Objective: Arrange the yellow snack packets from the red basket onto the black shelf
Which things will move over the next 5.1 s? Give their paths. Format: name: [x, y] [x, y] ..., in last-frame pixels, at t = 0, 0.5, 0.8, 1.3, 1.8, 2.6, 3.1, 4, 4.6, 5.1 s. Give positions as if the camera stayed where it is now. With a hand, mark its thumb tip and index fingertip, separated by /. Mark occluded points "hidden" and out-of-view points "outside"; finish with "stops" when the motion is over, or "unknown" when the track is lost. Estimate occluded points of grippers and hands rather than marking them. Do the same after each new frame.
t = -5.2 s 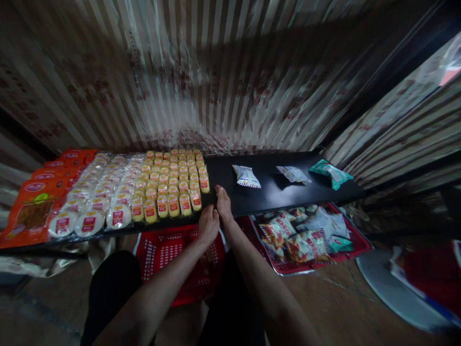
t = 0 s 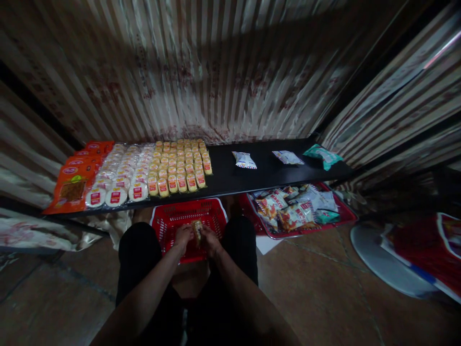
yellow snack packet: [197, 232] [191, 228] [195, 236] [194, 230] [193, 227] [190, 229] [189, 230] [196, 224] [206, 216] [213, 205]
left hand: [192, 229]/[194, 227] [194, 232]/[193, 225] [195, 241]/[198, 232] [197, 239]/[197, 232] [198, 231]/[193, 231] [187, 233]/[189, 232] [186, 235]/[187, 232] [198, 231]/[195, 226] [204, 225]/[203, 220] [210, 215]/[210, 209]
right hand: [197, 227]/[199, 226] [199, 229]/[202, 226] [198, 229]/[201, 226] [198, 230]/[201, 225] [199, 228]/[199, 223] [198, 228]/[200, 224] [198, 229]/[200, 224] [199, 228]/[200, 226] [205, 225]/[208, 218] [213, 214]/[215, 207]

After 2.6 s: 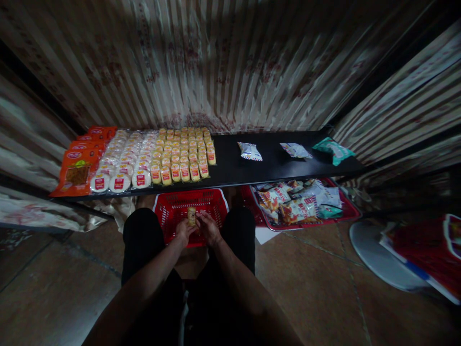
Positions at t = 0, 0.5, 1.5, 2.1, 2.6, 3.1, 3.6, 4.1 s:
yellow snack packet: [192, 217] [191, 218] [198, 213] [207, 205] [215, 195] [221, 182] [221, 170] [218, 164]
left hand: [189, 221]/[190, 219] [188, 222]/[188, 219] [200, 219]/[196, 215] [205, 214]/[205, 209] [212, 205]/[212, 199] [218, 195]/[220, 186] [218, 184]/[220, 174] [217, 179]/[221, 171]
right hand: [200, 216]/[202, 213] [200, 217]/[202, 213] [200, 216]/[201, 215] [207, 214]/[210, 207] [215, 204]/[217, 197] [221, 191]/[222, 185] [222, 177]/[222, 172] [219, 172]/[219, 167]

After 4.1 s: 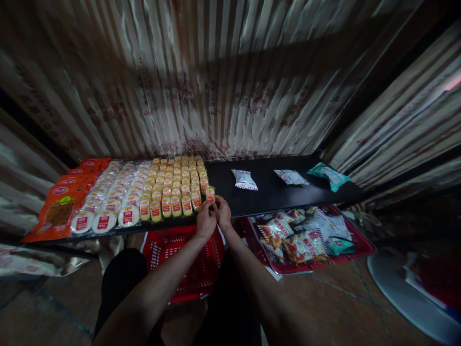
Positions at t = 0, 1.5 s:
right hand: [213, 203]/[212, 198] [210, 187]/[207, 185]

